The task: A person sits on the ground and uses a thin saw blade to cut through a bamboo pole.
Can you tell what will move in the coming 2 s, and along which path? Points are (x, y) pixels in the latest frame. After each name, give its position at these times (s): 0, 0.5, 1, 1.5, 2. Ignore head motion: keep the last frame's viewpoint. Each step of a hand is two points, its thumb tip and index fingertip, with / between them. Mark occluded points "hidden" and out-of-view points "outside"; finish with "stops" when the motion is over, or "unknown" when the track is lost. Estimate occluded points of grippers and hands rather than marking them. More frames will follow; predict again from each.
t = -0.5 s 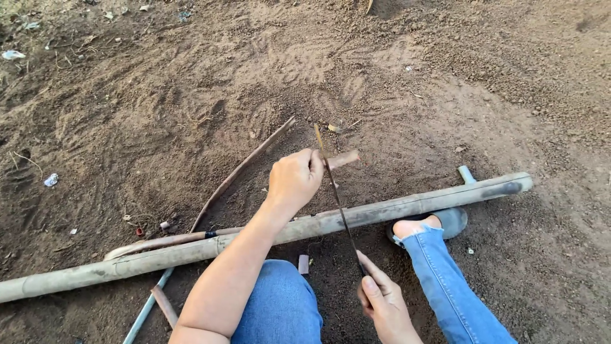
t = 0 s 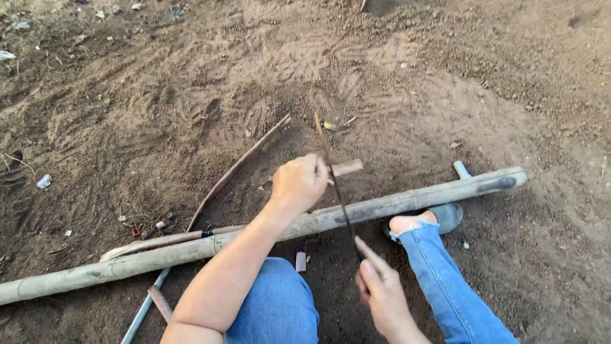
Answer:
short brown stick: (333, 171) (347, 181) (343, 188) (336, 176) (337, 175)
left hand: (321, 163)/(317, 172) (334, 172)/(329, 180) (333, 197)/(330, 190) (326, 185)/(322, 183) (336, 184)/(323, 186)

